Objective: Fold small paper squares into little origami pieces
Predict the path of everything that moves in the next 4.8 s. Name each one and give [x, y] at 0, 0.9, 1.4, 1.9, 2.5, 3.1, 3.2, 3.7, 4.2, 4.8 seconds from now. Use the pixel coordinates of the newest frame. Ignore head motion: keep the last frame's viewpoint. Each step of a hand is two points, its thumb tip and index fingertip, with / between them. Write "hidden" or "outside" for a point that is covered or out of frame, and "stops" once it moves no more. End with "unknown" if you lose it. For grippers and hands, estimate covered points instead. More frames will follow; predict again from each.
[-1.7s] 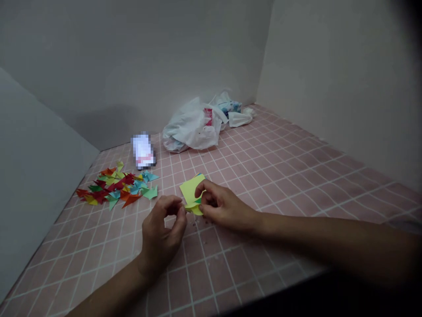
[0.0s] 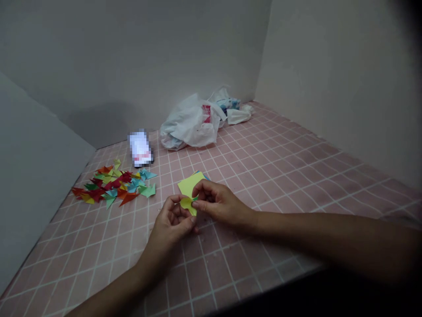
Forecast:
folded yellow origami paper: [189, 205] [189, 204] [189, 206] [190, 210] [190, 215] [190, 209] [188, 210] [190, 209] [190, 210] [190, 214]
left hand: [199, 216]/[188, 201] [189, 203]/[189, 199] stops

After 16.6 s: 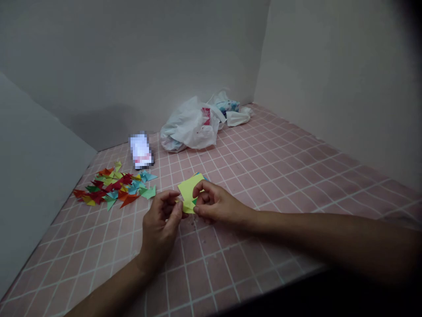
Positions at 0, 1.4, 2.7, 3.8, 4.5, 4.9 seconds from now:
folded yellow origami paper: [189, 207] [195, 217] [188, 201] [190, 212] [189, 207] [190, 204]
left hand: [182, 204]/[179, 196] [184, 205]/[183, 197] [183, 201]/[183, 207] [182, 216]/[189, 216] [196, 215]/[192, 210] [189, 209]/[190, 208]
right hand: [195, 211]/[195, 198] [193, 209]/[198, 212] [190, 208]/[194, 197] [198, 214]/[196, 221] [192, 212]/[197, 211] [191, 209]/[196, 208]

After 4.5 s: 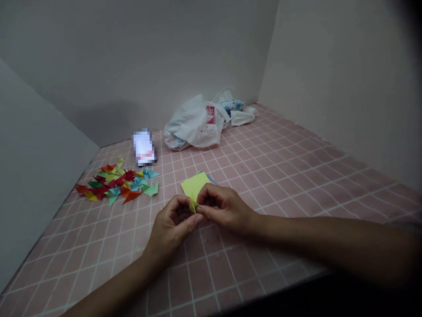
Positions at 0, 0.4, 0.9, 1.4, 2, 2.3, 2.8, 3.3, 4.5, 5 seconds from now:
folded yellow origami paper: [193, 205] [194, 202] [194, 214] [195, 210] [193, 204] [195, 200] [193, 202] [192, 208] [199, 205] [199, 204]
left hand: [200, 213]/[196, 208] [193, 207]/[194, 206] [187, 215]/[191, 221] [189, 219]/[193, 216] [195, 211]/[186, 210] [189, 202]/[190, 202] [194, 206]/[189, 203] [188, 208]/[186, 205] [201, 213]/[198, 213] [200, 211]/[197, 220]
right hand: [196, 209]/[201, 209] [195, 207]/[200, 206] [203, 214]/[201, 220] [200, 215]/[198, 215] [196, 214]/[194, 209] [195, 205]/[201, 205] [197, 208]/[201, 198] [201, 206]/[199, 210] [198, 198]/[209, 207] [198, 195]/[209, 205]

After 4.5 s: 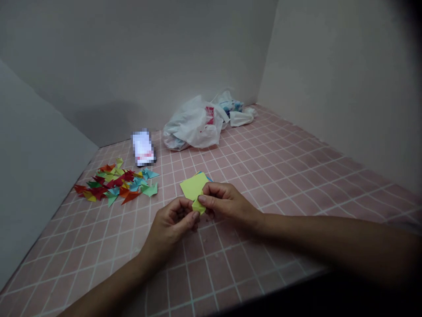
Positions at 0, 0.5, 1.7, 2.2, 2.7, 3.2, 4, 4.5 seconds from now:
folded yellow origami paper: [198, 205] [198, 204] [191, 207] [193, 215] [194, 220] [196, 222] [198, 217] [193, 206]
left hand: [200, 213]/[197, 213] [199, 211]/[196, 220] [189, 203]/[190, 210] [192, 203]/[192, 211] [194, 206]/[190, 213] [196, 208]/[192, 214] [202, 213]/[198, 223] [198, 209]/[196, 215]
right hand: [197, 198]/[209, 207] [197, 195]/[208, 205] [195, 201]/[201, 203] [194, 202]/[199, 208] [194, 206]/[198, 210] [195, 209]/[199, 212] [196, 202]/[206, 211] [195, 201]/[202, 206]

